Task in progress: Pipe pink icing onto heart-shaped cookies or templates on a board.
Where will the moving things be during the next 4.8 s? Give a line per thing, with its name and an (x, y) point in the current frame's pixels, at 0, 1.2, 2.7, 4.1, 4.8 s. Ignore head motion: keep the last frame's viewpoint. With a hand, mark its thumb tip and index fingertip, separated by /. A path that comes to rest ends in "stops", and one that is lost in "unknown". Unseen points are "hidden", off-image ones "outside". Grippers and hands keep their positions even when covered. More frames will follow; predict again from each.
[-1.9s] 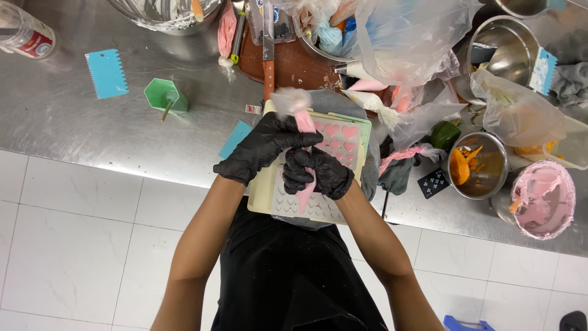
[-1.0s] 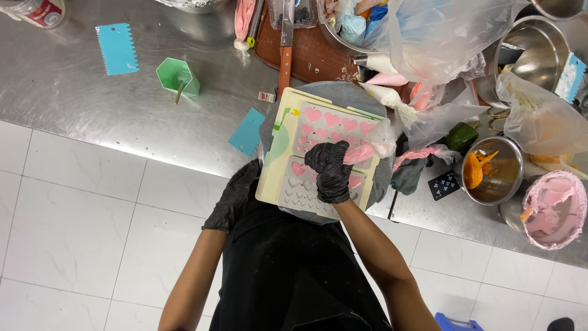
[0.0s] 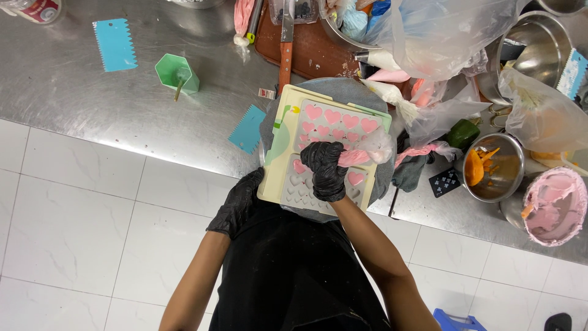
pink icing piping bag with knotted end: (348, 158) (354, 166) (344, 179) (358, 180) (361, 185)
right hand: (343, 144)/(336, 157) (345, 150)/(342, 157) (321, 167)/(315, 165) (349, 163)/(333, 182) (337, 172)/(330, 171)

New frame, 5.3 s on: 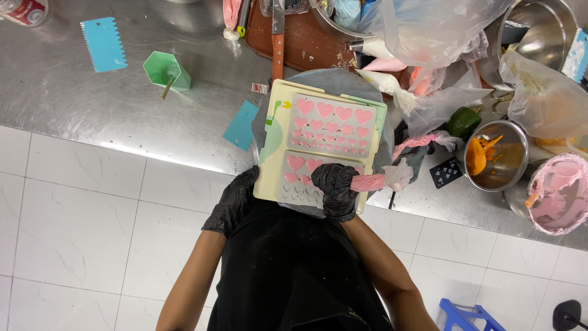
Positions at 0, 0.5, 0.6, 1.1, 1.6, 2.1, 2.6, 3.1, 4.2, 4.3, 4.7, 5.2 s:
pink icing piping bag with knotted end: (361, 182) (362, 184) (363, 185) (387, 184) (376, 189) (376, 195) (375, 197) (372, 196) (405, 176) (396, 175) (379, 188) (378, 188)
right hand: (332, 170)/(332, 170) (349, 170)/(331, 163) (349, 169)/(332, 164) (379, 169)/(354, 190) (359, 177)/(344, 190) (363, 181)/(346, 197) (360, 184)/(344, 197) (359, 182)/(343, 192) (379, 167)/(373, 163) (371, 168)/(361, 173) (361, 176)/(347, 186) (360, 177)/(346, 186)

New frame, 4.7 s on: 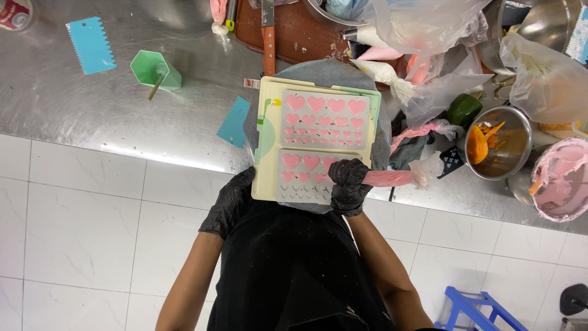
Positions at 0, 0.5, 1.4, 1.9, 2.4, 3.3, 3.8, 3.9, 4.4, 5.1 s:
pink icing piping bag with knotted end: (379, 178) (378, 179) (379, 184) (397, 180) (384, 186) (342, 143) (352, 158) (354, 155) (363, 139) (390, 144)
left hand: (251, 169)/(262, 170) (251, 169)/(262, 170) (252, 170)/(263, 171) (251, 169)/(264, 170) (250, 169)/(261, 171) (289, 160)/(299, 135) (375, 123)/(381, 137) (378, 115)/(379, 133) (392, 102)/(392, 112) (372, 166)/(379, 160)
right hand: (359, 168)/(346, 178) (359, 168)/(345, 178) (362, 172)/(346, 183) (380, 169)/(363, 182) (366, 175)/(350, 182) (355, 151)/(340, 157) (360, 140)/(347, 123) (362, 140)/(349, 124) (360, 157)/(346, 160) (365, 183)/(351, 164)

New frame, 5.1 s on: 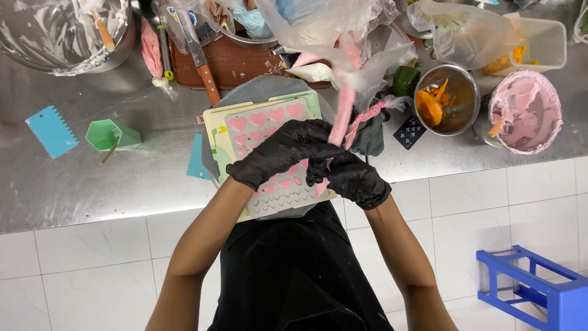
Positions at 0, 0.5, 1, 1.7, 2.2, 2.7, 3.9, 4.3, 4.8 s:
pink icing piping bag with knotted end: (338, 131) (362, 165) (359, 172) (356, 177) (357, 171) (373, 172) (367, 175) (349, 137) (300, 145)
left hand: (327, 156)/(335, 148) (280, 150)/(279, 132) (201, 182)/(192, 172) (215, 190)/(232, 186) (215, 189)/(232, 186) (215, 191)/(231, 187) (212, 192)/(228, 187) (197, 195)/(178, 183) (288, 127)/(300, 132)
right hand: (329, 172)/(312, 160) (332, 158)/(328, 181) (332, 164)/(326, 185) (329, 168)/(324, 189) (331, 161)/(327, 181) (354, 160)/(342, 180) (343, 164)/(336, 184) (343, 147)/(327, 159) (315, 151)/(304, 154)

